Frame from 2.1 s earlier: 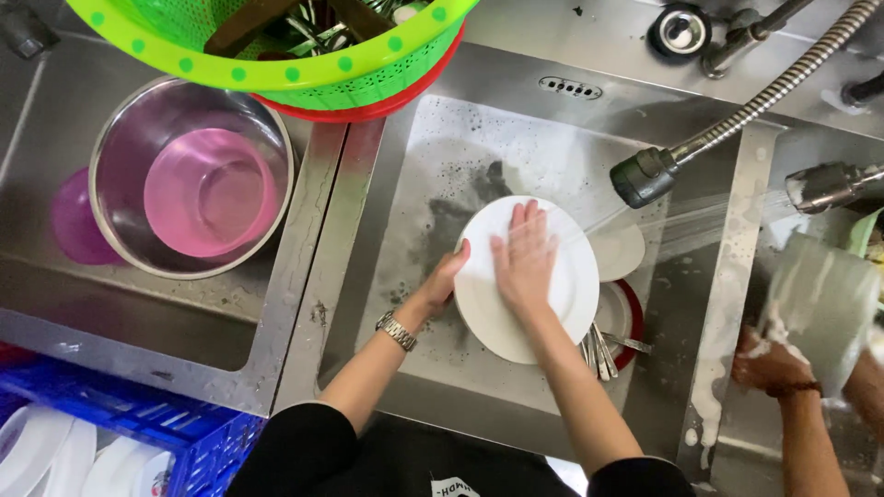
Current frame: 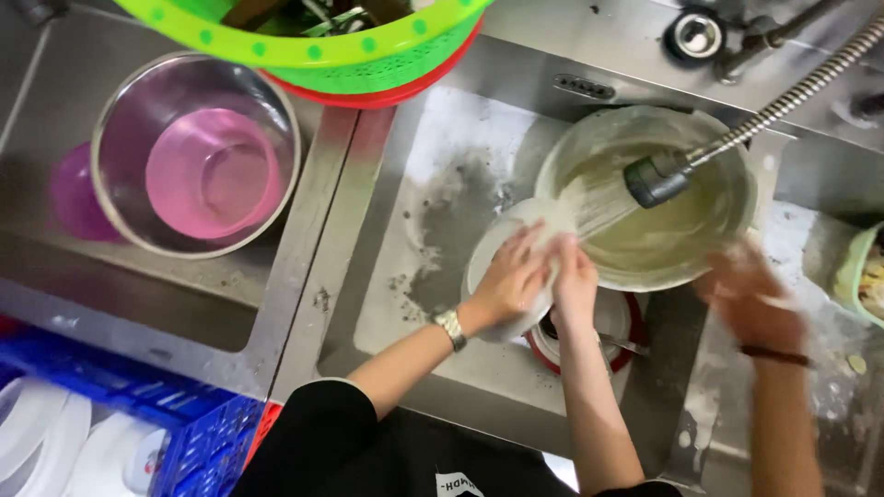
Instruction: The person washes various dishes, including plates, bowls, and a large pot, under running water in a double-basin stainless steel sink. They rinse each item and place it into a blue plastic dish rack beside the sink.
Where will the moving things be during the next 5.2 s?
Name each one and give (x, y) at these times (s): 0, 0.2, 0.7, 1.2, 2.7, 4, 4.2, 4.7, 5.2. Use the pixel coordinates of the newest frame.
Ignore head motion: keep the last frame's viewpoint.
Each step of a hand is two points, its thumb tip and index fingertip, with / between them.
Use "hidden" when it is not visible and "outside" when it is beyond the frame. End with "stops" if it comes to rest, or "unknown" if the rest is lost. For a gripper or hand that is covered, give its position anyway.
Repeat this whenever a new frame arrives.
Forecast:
white dinner plate: (519, 268) (513, 253) (369, 327) outside outside hidden hidden hidden hidden
pale green plastic basin: (645, 197) (645, 197) (645, 197) (645, 197) (645, 197) (487, 254) (499, 272) (504, 237) (503, 208)
black spray nozzle on metal hose: (655, 179) (655, 179) (655, 179) (655, 179) (655, 179) (655, 179) (650, 197) (599, 168) (621, 203)
left hand: (547, 267)/(558, 245) (495, 293)/(506, 260) (301, 313)/(299, 283) outside (270, 419)/(271, 396) (493, 297)/(488, 294) (489, 268)/(468, 285) (475, 234)/(477, 247) (435, 229)/(443, 224)
right hand: (658, 243)/(627, 237) (600, 246)/(576, 250) (477, 244)/(455, 251) (89, 432)/(126, 405) (387, 341)/(389, 340) (559, 321)/(591, 281) (698, 268)/(730, 213) (636, 193)/(649, 187) (665, 226)/(675, 216)

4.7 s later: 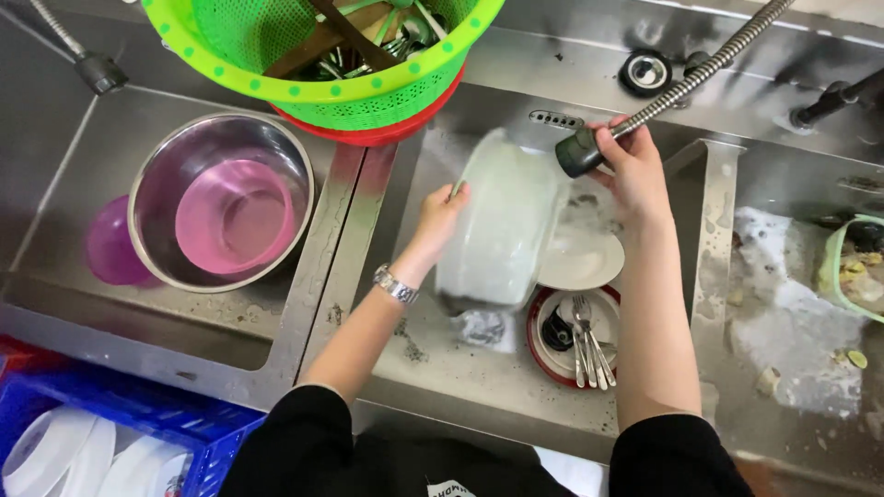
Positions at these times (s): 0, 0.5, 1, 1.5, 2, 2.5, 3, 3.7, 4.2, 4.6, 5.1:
pale green plastic basin: (500, 221) (503, 193) (498, 248) (501, 242) (505, 301) (491, 268) (493, 267) (542, 235) (563, 204) (578, 197) (613, 166)
black spray nozzle on metal hose: (581, 150) (605, 173) (615, 194) (596, 159) (625, 200) (625, 200) (601, 178) (580, 128) (599, 144) (628, 183) (618, 192)
left hand: (466, 190)/(469, 203) (430, 189)/(438, 186) (392, 228)/(413, 229) (422, 223)/(426, 237) (390, 237)/(403, 278) (399, 275)/(392, 235) (395, 287)/(395, 248) (435, 256)/(437, 217) (455, 232)/(460, 190) (465, 228)/(470, 194) (507, 230)/(514, 248)
right hand: (600, 129)/(612, 125) (628, 150)/(636, 142) (632, 174)/(638, 166) (629, 135)/(632, 129) (599, 236)/(564, 250) (623, 237)/(598, 216) (609, 180)/(626, 155) (601, 132)/(619, 106) (628, 143)/(640, 115) (659, 178)/(662, 150) (632, 181)/(645, 158)

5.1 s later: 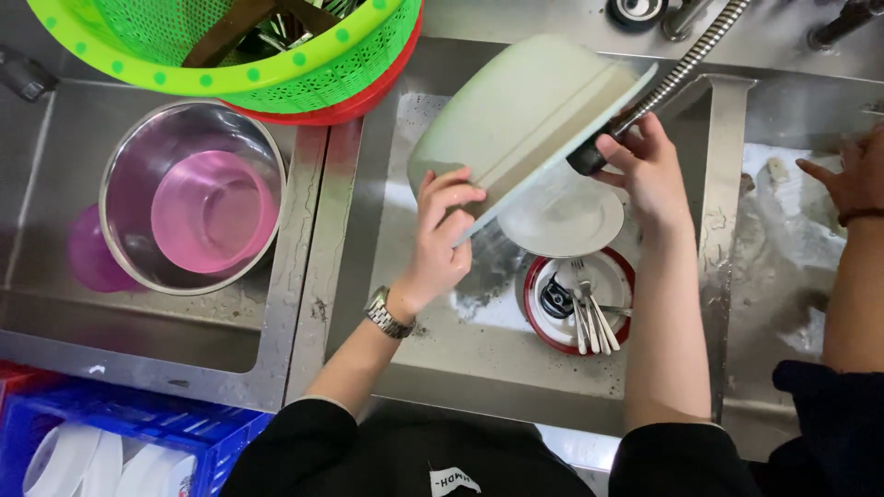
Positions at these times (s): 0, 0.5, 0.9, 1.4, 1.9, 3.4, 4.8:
pale green plastic basin: (525, 135) (483, 152) (484, 220) (507, 213) (508, 171) (540, 230) (464, 248)
black spray nozzle on metal hose: (591, 152) (575, 150) (596, 145) (535, 100) (614, 164) (608, 159) (608, 159)
left hand: (463, 212)/(473, 230) (424, 220)/(429, 223) (412, 261)/(400, 218) (428, 245)/(427, 203) (443, 226)/(434, 183) (454, 258)/(440, 242) (382, 268)/(376, 234)
right hand: (601, 138)/(613, 111) (575, 144)/(595, 117) (587, 146)/(611, 120) (548, 103)/(566, 76) (637, 156)/(637, 134) (621, 265)/(619, 257) (641, 184)/(639, 158)

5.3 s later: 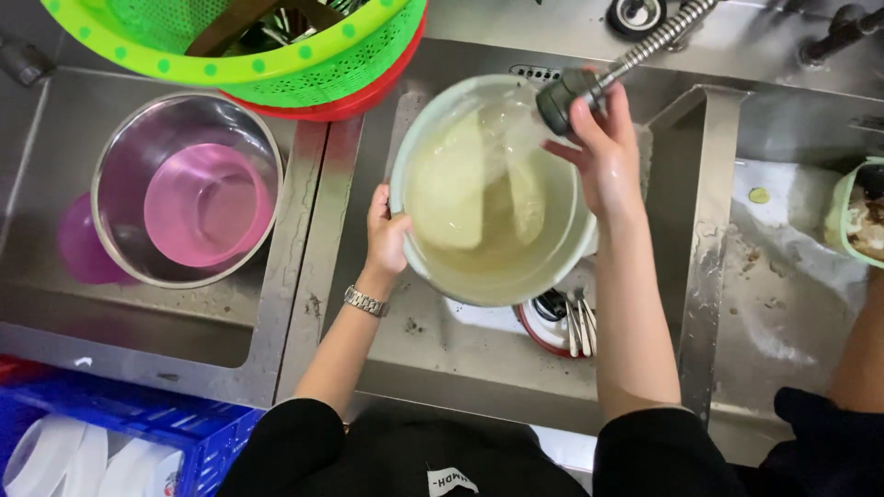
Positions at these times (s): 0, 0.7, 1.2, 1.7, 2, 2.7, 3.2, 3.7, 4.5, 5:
pale green plastic basin: (493, 191) (506, 240) (300, 195) (266, 154) (289, 126) (276, 112) (271, 176) (250, 175) stops
pink plastic bowl: (207, 204) (207, 204) (207, 204) (238, 196) (254, 192) (44, 195) (214, 171) (256, 188) (246, 179) (246, 179)
white dinner plate: (584, 227) (584, 227) (584, 227) (584, 227) (584, 227) (584, 227) (584, 227) (584, 227) (552, 224) (563, 243)
black spray nozzle on metal hose: (568, 101) (656, 145) stops
left hand: (408, 226)/(404, 197) (455, 304)/(458, 307) (164, 297)/(138, 284) (166, 231)/(182, 233) (252, 228)/(250, 233) (48, 245)/(30, 251) (196, 215)/(185, 219) (271, 233)/(258, 230) (472, 245)/(476, 230) (478, 219)/(477, 206)
right hand: (576, 105)/(588, 71) (474, 260)/(497, 233) (390, 265)/(405, 228) (320, 180)/(338, 158) (341, 158)/(365, 138) (309, 152)/(342, 124) (301, 196)/(339, 176) (431, 219)/(431, 200) (526, 248)/(523, 244) (593, 201)/(594, 226)

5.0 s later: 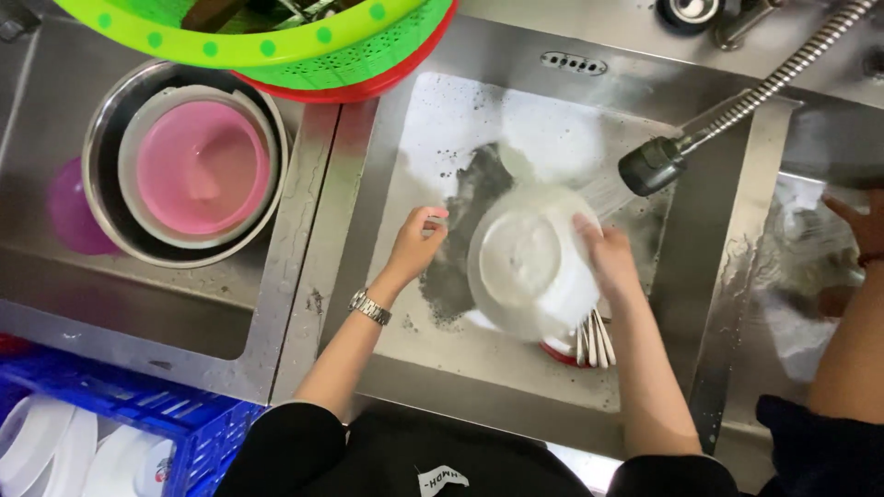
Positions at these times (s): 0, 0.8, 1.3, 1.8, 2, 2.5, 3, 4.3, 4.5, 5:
white dinner plate: (536, 262) (543, 219) (587, 265) (583, 223) (574, 240) (542, 241) (573, 222) (545, 230) (564, 245) (573, 259)
left hand: (445, 230)/(446, 214) (567, 232)/(575, 207) (531, 195)/(533, 182) (529, 233)/(529, 239) (524, 216)/(530, 228) (506, 226)/(505, 229) (522, 238)/(514, 216) (542, 265)/(564, 238) (501, 231)/(517, 207) (509, 231)/(514, 240)
right hand: (573, 217)/(574, 242) (609, 202)/(587, 208) (639, 242)/(627, 261) (542, 280)/(542, 248) (523, 231)/(539, 202) (560, 197)/(580, 191) (646, 258)/(630, 253) (623, 220)/(596, 232) (648, 233)/(623, 246) (548, 307)/(551, 295)

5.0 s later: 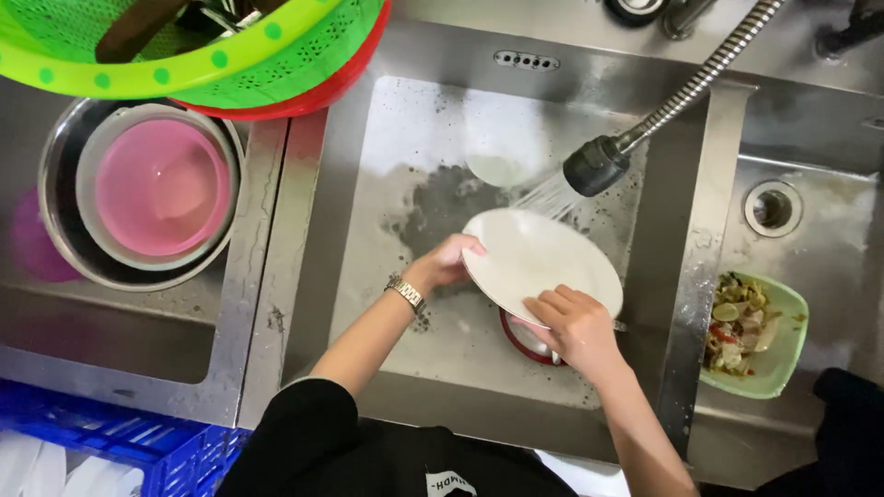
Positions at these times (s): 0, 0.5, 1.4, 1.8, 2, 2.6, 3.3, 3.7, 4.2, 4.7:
white dinner plate: (543, 269) (498, 259) (299, 355) outside outside (59, 467) outside stops
red-rimmed plate with cutlery: (546, 331) (546, 331) (546, 331) (546, 331) (546, 331) (546, 331) (546, 331) (565, 316) (572, 319) (534, 318)
left hand: (481, 241)/(487, 250) (462, 230)/(469, 241) (290, 410)/(293, 388) outside outside outside (273, 375)/(252, 347) (458, 341)/(458, 323) (464, 328)/(461, 312) (466, 319)/(460, 303)
right hand: (520, 319)/(523, 307) (496, 219)/(522, 195) (404, 230)/(393, 227) (133, 383)/(152, 366) (86, 419)/(99, 415) (117, 375)/(146, 365) (374, 316)/(370, 304) (512, 332)/(537, 311) (527, 336)/(536, 339) (492, 326)/(491, 308)

